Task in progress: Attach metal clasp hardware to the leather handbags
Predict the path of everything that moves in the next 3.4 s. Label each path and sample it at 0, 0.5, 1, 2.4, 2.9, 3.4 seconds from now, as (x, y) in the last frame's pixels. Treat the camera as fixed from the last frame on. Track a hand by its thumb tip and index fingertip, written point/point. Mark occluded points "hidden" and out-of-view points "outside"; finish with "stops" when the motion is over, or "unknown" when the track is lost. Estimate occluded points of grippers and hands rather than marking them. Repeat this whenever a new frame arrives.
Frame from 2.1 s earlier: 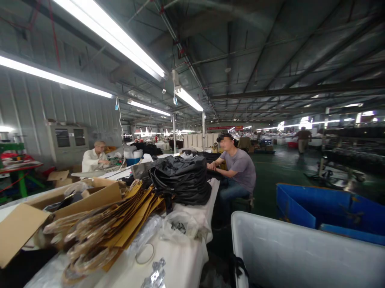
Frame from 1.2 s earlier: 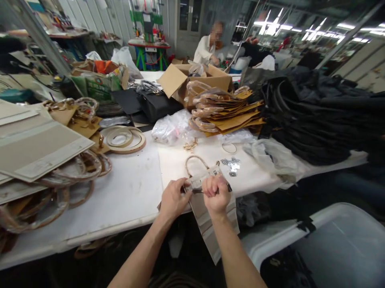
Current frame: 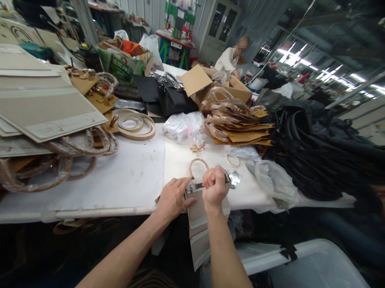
tan leather handbag panel with beige lining and handles: (203, 222) (207, 218) (205, 218) hidden (214, 217) (209, 223)
dark metal hand tool: (209, 182) (202, 181) (208, 186) (253, 172) (250, 179) (250, 179)
right hand: (219, 167)/(215, 182) (200, 164)/(199, 179) (212, 174)/(210, 189) (255, 173)/(252, 169) (251, 197)/(252, 192) (226, 223)/(225, 224)

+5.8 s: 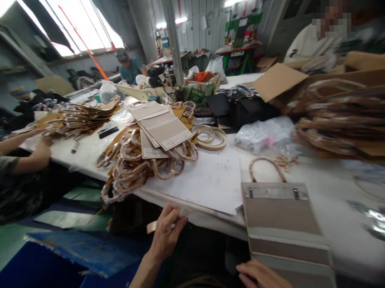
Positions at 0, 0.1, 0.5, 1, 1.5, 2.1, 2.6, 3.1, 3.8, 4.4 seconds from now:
tan leather handbag panel with beige lining and handles: (286, 240) (286, 240) (286, 240) (286, 240) (286, 240) (286, 240) (284, 245) (279, 243) (279, 238) (282, 244)
roll of beige tape: (153, 228) (165, 229) (217, 225) (225, 228) (227, 224) (218, 221) (215, 223) (216, 223) (219, 219) (222, 220)
left hand: (184, 215)/(183, 223) (201, 219)/(198, 230) (289, 260)/(275, 265) (270, 276)/outside (302, 281)/(287, 287) (299, 219)/(288, 228) (285, 215)/(275, 220) (286, 216)/(277, 221) (286, 218)/(278, 224) (290, 221)/(296, 218)

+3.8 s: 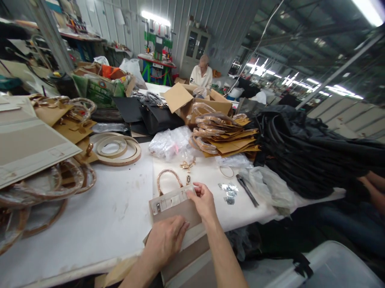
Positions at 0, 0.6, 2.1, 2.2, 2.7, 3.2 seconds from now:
tan leather handbag panel with beige lining and handles: (185, 244) (186, 251) (187, 260) stops
roll of beige tape: (117, 275) (115, 281) outside outside outside hidden
left hand: (186, 224)/(182, 232) (187, 228)/(192, 220) (161, 281)/outside outside outside/(39, 287) outside
right hand: (188, 190)/(193, 184) (192, 196)/(191, 187) (176, 269)/(181, 285) (177, 281)/outside (163, 273)/(157, 268) (162, 209)/(163, 210)

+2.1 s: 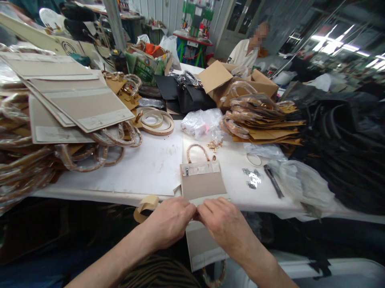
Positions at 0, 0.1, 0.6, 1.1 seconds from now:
roll of beige tape: (147, 209) (147, 208) (115, 216) hidden
left hand: (188, 214)/(191, 223) (185, 220)/(187, 230) (109, 194)/(118, 191) (86, 205)/(81, 188)
right hand: (201, 211)/(203, 220) (201, 217)/(202, 228) (195, 204)/(190, 200) (191, 172)/(191, 174)

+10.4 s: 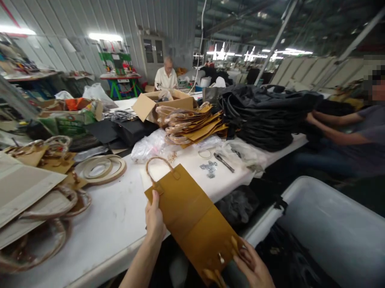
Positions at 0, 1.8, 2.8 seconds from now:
tan leather handbag panel with beige lining and handles: (192, 224) (196, 235) (190, 220)
left hand: (156, 191)/(161, 189) (172, 201)/(171, 194) (168, 183)/(164, 179)
right hand: (235, 255)/(237, 239) (223, 270)/(229, 251) (185, 230)/(183, 211)

